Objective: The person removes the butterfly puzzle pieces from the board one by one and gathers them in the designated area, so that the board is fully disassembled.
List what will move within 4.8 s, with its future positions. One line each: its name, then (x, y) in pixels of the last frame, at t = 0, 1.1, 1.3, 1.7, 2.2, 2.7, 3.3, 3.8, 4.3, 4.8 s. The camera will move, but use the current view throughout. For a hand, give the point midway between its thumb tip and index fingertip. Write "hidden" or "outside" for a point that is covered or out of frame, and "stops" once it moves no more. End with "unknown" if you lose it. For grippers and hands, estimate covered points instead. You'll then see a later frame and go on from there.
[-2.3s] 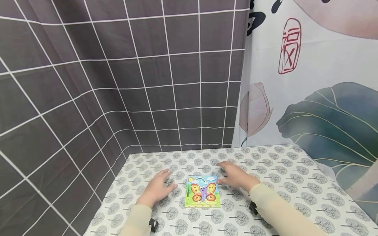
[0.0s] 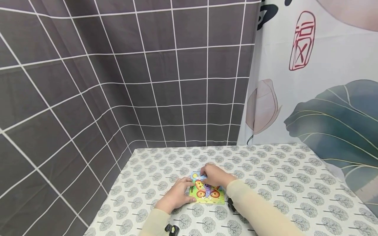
puzzle piece with yellow sun: (197, 178) (197, 177) (197, 177) (197, 177) (197, 177) (197, 177) (198, 176) (206, 174) (216, 173) (227, 175)
right hand: (204, 180) (203, 180) (203, 178) (203, 177) (203, 177) (204, 177) (204, 176) (212, 174) (223, 172) (234, 174)

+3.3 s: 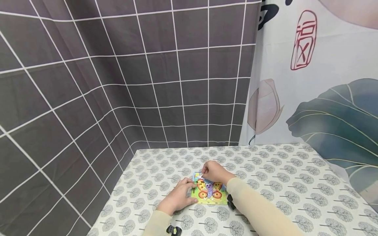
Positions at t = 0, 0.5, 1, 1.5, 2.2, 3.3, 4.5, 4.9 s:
puzzle piece with yellow sun: (200, 177) (207, 175) (217, 174) (229, 175) (236, 178) (234, 178) hidden hidden
left hand: (200, 195) (200, 195) (200, 195) (201, 195) (201, 195) (201, 195) (212, 199) (211, 199)
right hand: (206, 177) (214, 174) (225, 173) (236, 174) (243, 178) (241, 177) (222, 177) (217, 179)

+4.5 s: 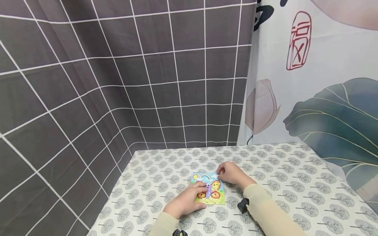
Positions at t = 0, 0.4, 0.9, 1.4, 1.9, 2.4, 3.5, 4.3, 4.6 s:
blue puzzle piece with butterfly antenna: (207, 179) (207, 179) (207, 179) (206, 179) (206, 179) (206, 178) (207, 178) (214, 176) (219, 176)
right hand: (221, 177) (216, 179) (213, 180) (213, 181) (213, 181) (213, 180) (215, 179) (222, 177) (227, 177)

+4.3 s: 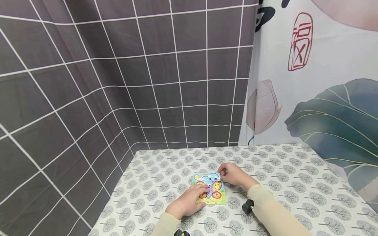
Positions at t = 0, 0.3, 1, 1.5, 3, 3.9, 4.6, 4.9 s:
blue puzzle piece with butterfly antenna: (215, 176) (220, 176) (230, 175) (240, 175) (247, 178) (244, 178) hidden hidden
left hand: (211, 198) (211, 198) (211, 198) (211, 198) (210, 198) (213, 197) (219, 199) (219, 199)
right hand: (223, 178) (228, 177) (239, 177) (247, 176) (256, 179) (252, 177) (238, 176) (231, 175)

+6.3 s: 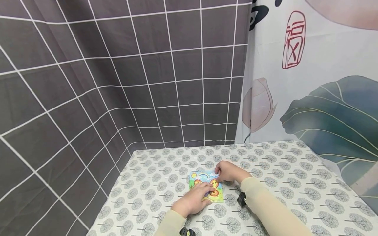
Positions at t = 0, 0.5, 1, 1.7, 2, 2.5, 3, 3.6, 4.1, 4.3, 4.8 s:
puzzle piece with white cloud: (214, 176) (214, 176) (215, 176) (215, 176) (216, 175) (220, 175) (227, 175) (236, 174) (242, 174) (244, 173) (252, 173)
right hand: (219, 179) (219, 179) (218, 179) (219, 179) (220, 178) (225, 177) (231, 178) (240, 177) (246, 176) (249, 175) (257, 175)

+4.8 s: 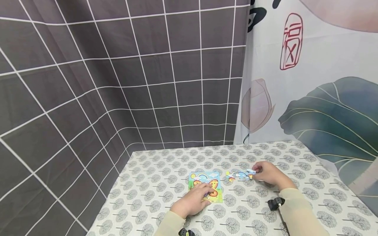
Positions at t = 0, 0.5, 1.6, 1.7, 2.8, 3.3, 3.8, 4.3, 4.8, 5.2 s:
left hand: (216, 198) (216, 198) (216, 198) (216, 198) (203, 199) (200, 200) stops
right hand: (256, 176) (262, 177) (262, 177) (262, 175) (225, 175) (210, 181) (204, 186) (202, 188) stops

